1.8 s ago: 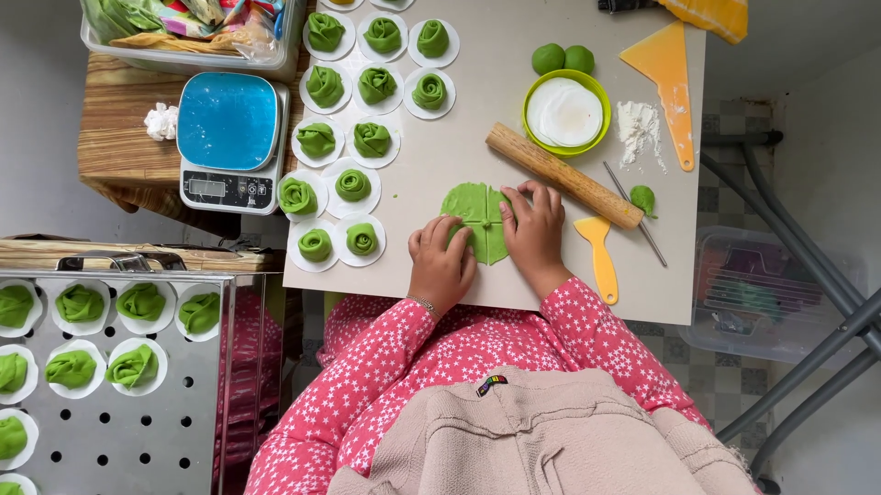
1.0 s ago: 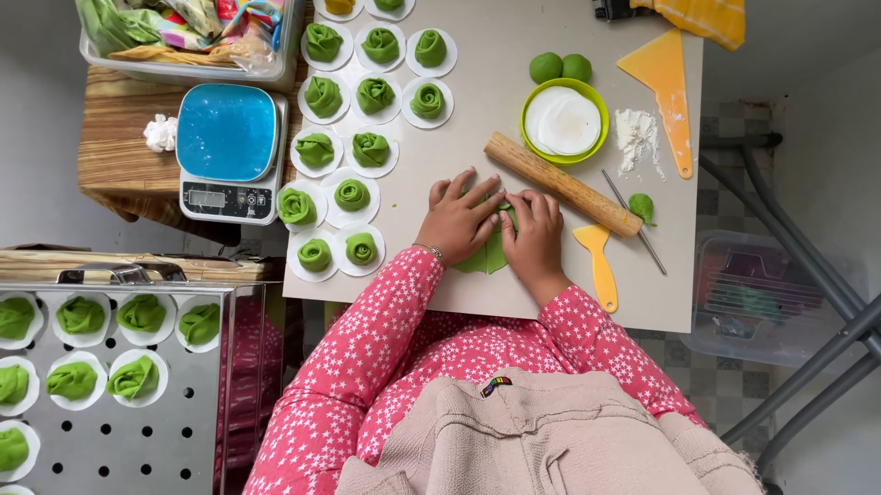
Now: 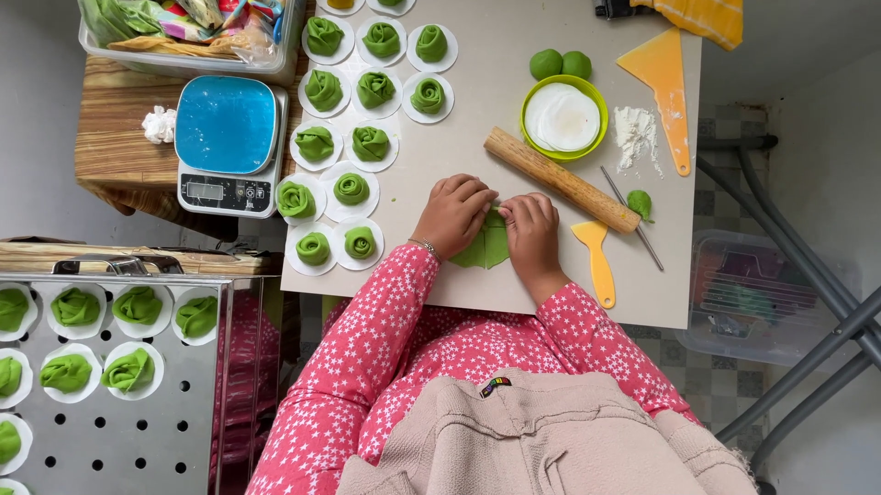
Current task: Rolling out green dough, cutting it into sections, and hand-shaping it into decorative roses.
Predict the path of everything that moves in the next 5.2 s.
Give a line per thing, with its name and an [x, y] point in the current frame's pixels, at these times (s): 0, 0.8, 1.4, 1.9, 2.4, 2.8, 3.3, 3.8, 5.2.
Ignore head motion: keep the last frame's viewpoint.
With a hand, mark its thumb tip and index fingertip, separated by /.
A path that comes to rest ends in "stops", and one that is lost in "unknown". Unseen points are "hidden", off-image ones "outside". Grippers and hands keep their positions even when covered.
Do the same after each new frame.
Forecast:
left hand: [487, 206]/[493, 200] [495, 212]/[492, 209] [487, 209]/[488, 204] [477, 218]/[476, 215] [473, 232]/[474, 224] [480, 250]/[477, 218] [481, 239]/[481, 219] [487, 231]/[485, 216] [481, 232]/[483, 216]
right hand: [500, 209]/[504, 211] [508, 219]/[514, 213] [509, 219]/[512, 212] [509, 213]/[512, 203] [502, 216]/[501, 212] [501, 215]/[502, 210] [501, 216]/[500, 212] [502, 215]/[501, 211] [499, 244]/[499, 235]

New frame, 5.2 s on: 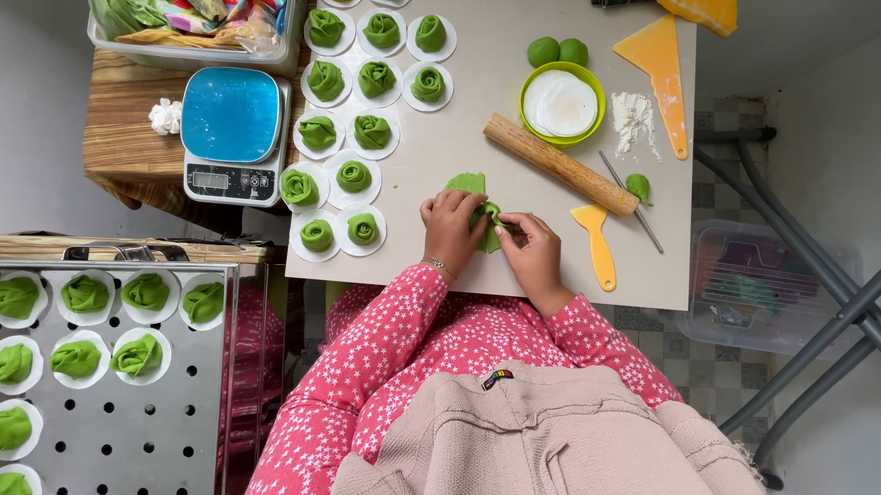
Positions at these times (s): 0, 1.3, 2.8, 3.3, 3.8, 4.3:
left hand: [483, 217]/[484, 200] [476, 225]/[476, 220] [475, 207]/[485, 184] [482, 225]/[477, 180] [484, 223]/[474, 180] [484, 221]/[480, 183]
right hand: [500, 227]/[501, 218] [491, 221]/[492, 193] [492, 213]/[493, 198] [505, 207]/[498, 191] [513, 217]/[488, 187] [496, 221]/[492, 195]

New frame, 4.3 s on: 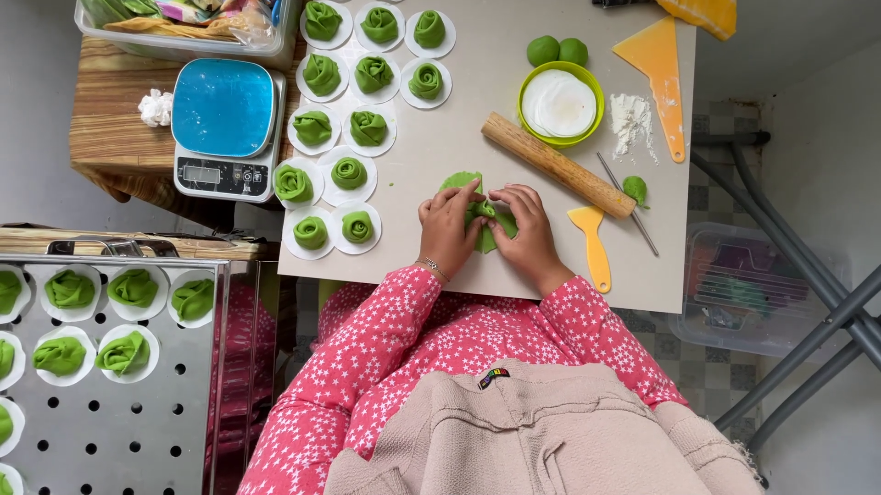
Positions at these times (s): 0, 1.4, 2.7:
right hand: [493, 221]/[490, 194] [509, 209]/[505, 197] [501, 204]/[495, 197]

